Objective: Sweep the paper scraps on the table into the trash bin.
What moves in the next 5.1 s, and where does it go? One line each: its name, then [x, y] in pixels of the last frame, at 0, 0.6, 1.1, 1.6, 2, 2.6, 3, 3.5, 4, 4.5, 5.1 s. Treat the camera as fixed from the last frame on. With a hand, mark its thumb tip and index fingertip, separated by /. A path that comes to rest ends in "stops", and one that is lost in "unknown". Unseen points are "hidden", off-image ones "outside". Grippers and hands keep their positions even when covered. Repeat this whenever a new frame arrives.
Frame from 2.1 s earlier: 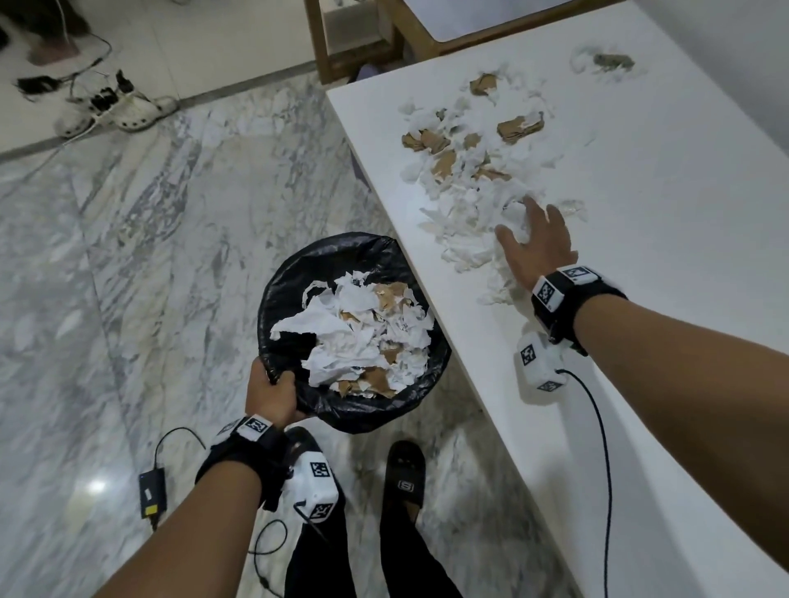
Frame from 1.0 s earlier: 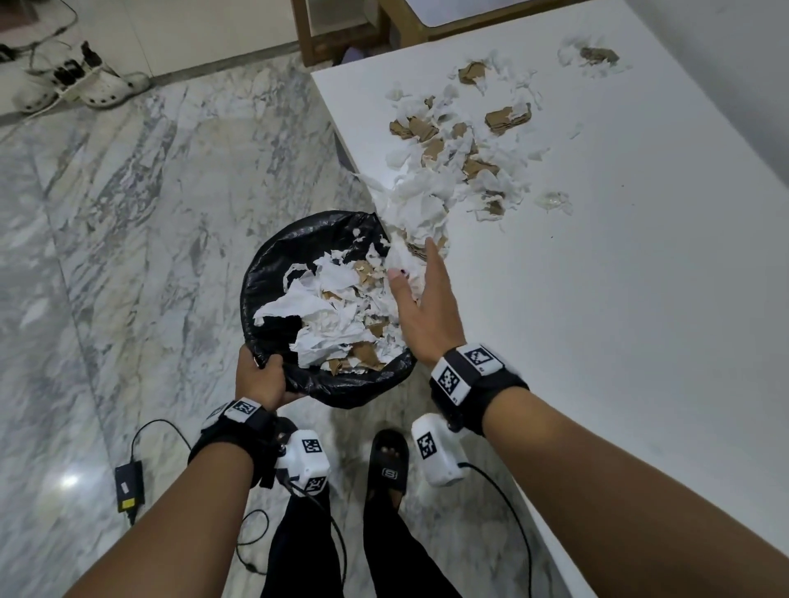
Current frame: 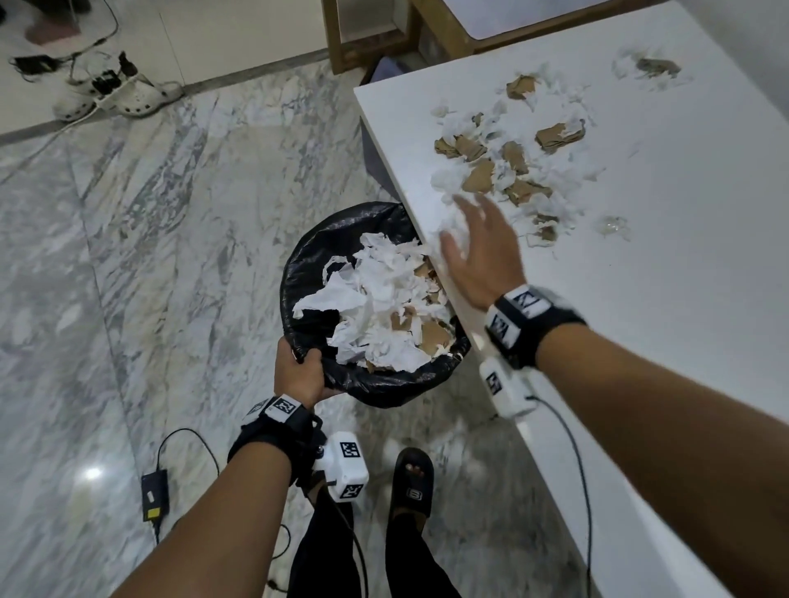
round trash bin with black liner: [374, 303] [375, 315] [381, 316] [374, 297] [371, 279] [374, 282] [376, 278] [379, 280] [374, 280] [369, 275] [353, 255]
white paper and brown cardboard scraps: [508, 160] [513, 161] [513, 161] [508, 146] [504, 151] [500, 167] [497, 148] [511, 136] [511, 136] [505, 134] [415, 158]
left hand: [316, 352]/[310, 336] [312, 358]/[308, 343] [317, 357]/[316, 341] [310, 331]/[308, 315] [306, 310]/[305, 293] [314, 309]/[314, 291] [318, 307]/[318, 288] [321, 309]/[320, 292] [322, 311]/[322, 290] [306, 300]/[306, 284] [292, 282]/[291, 267]
right hand: [442, 232]/[459, 196] [454, 269]/[475, 235] [379, 327]/[396, 283] [530, 188]/[570, 161] [453, 233]/[476, 205] [588, 197]/[614, 198] [409, 230]/[436, 210] [589, 212]/[628, 205] [406, 256]/[432, 226] [505, 171]/[534, 149] [396, 201]/[413, 167]

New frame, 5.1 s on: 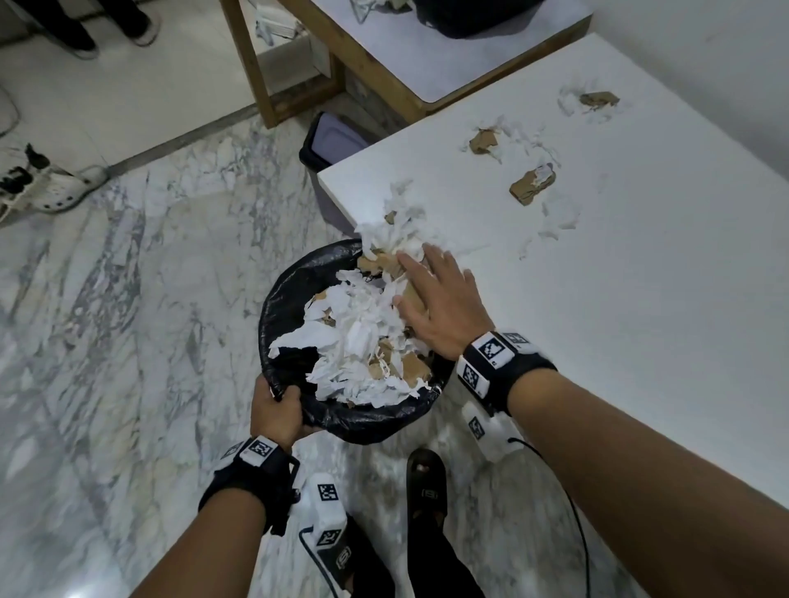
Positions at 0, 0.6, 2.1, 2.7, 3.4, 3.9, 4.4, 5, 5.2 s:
round trash bin with black liner: [353, 342] [345, 326] [338, 325] [306, 349] [304, 125] outside outside outside outside
white paper and brown cardboard scraps: [404, 240] [402, 254] [522, 157] stops
left hand: [295, 389]/[289, 371] [288, 376]/[283, 361] [282, 377]/[275, 360] [238, 412]/[231, 396] [165, 173]/[177, 166] outside outside outside outside
right hand: [400, 294]/[407, 252] [437, 263]/[462, 231] [326, 320]/[333, 281] [309, 346]/[313, 305] [505, 166]/[534, 178] [655, 67]/[669, 93] [610, 20]/[620, 36] [602, 49]/[611, 64] [601, 59]/[610, 70]

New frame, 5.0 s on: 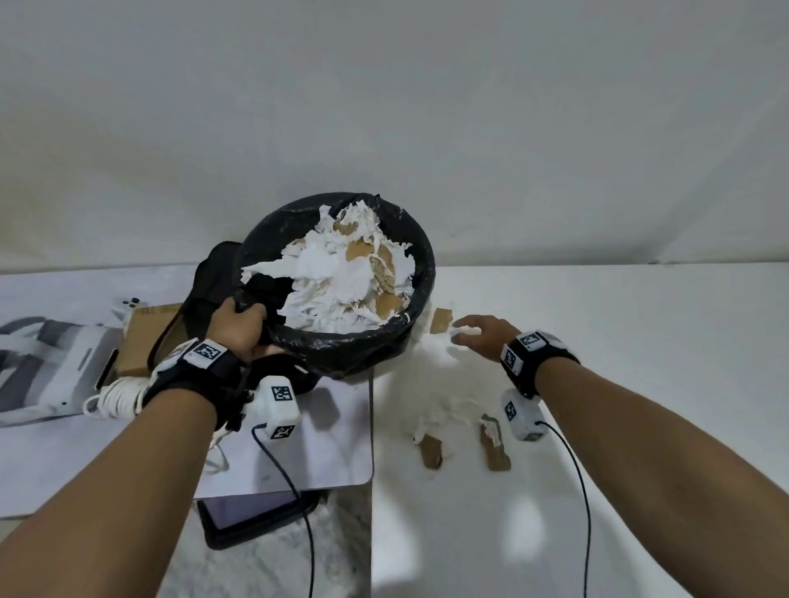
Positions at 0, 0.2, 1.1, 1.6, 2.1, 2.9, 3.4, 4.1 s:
round trash bin with black liner: [335, 284] [336, 278] [325, 281] [319, 291] [334, 316] [334, 451] outside outside
white paper and brown cardboard scraps: [459, 422] [459, 422] [456, 412] [444, 430] [441, 434] [470, 466] [448, 456] [470, 473]
left hand: [262, 313]/[254, 309] [265, 311]/[265, 306] [255, 317]/[258, 310] [250, 339]/[248, 330] [260, 366]/[260, 359] [252, 565]/[245, 552] outside outside
right hand: [452, 341]/[454, 330] [436, 322]/[438, 312] [427, 338]/[418, 317] [419, 400]/[403, 379] [429, 413]/[431, 402] [452, 434]/[437, 401] [410, 421]/[399, 390] [435, 525]/[402, 507]

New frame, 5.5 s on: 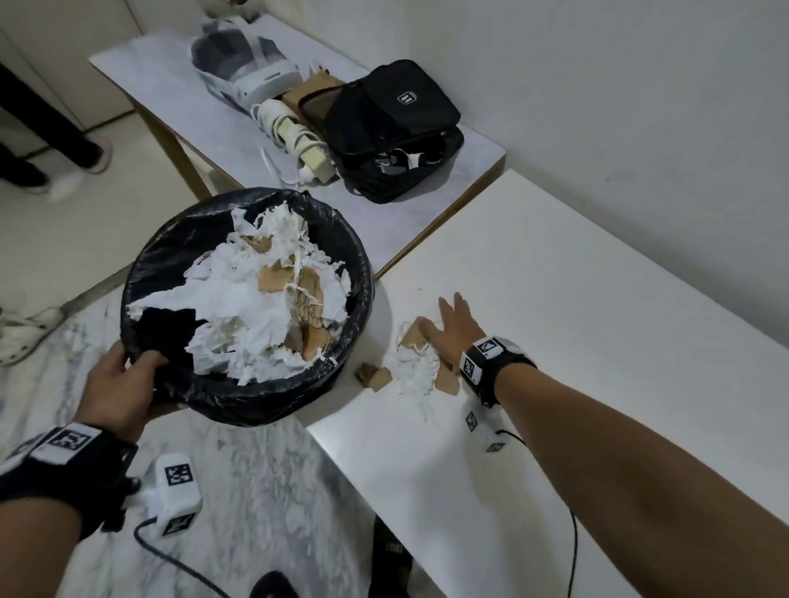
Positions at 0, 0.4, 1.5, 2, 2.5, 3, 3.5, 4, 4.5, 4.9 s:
round trash bin with black liner: [247, 305] [223, 327] [163, 476] [199, 526] [239, 523] [281, 505] stops
white paper and brown cardboard scraps: [413, 366] [399, 372] [399, 372] [399, 372] [401, 376] [390, 383] [391, 384] [388, 398] [371, 405] [335, 424]
left hand: [165, 354]/[167, 336] [137, 386]/[134, 368] [28, 561]/[32, 542] outside/[93, 597] outside/[153, 596] [216, 593]/[210, 570] [218, 587]/[212, 563] [222, 581]/[215, 556] stops
right hand: [420, 318]/[444, 298] [400, 298]/[419, 272] [344, 448]/[372, 405] [358, 497]/[381, 459] [397, 376]/[424, 346] [357, 373]/[370, 352] [383, 341]/[394, 336] [420, 366]/[436, 341] [399, 383]/[413, 358] [319, 439]/[341, 397]

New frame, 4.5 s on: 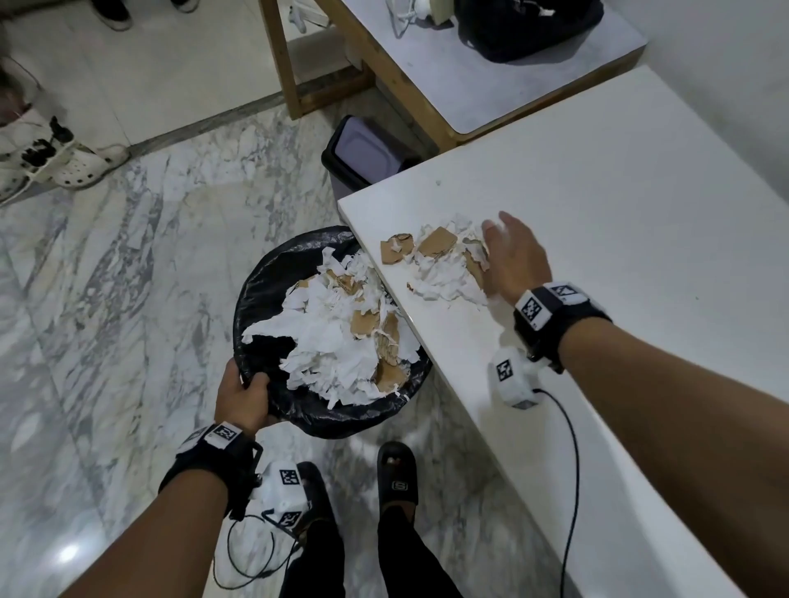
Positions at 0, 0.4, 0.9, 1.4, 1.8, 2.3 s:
white paper and brown cardboard scraps: [439, 259] [402, 265] [378, 285] [364, 287] [340, 284] [343, 280]
right hand: [487, 225]/[501, 214] [396, 254]/[418, 234] [440, 253]/[466, 236] [398, 245]/[421, 215] [338, 299]/[340, 264] [407, 196]/[431, 172]

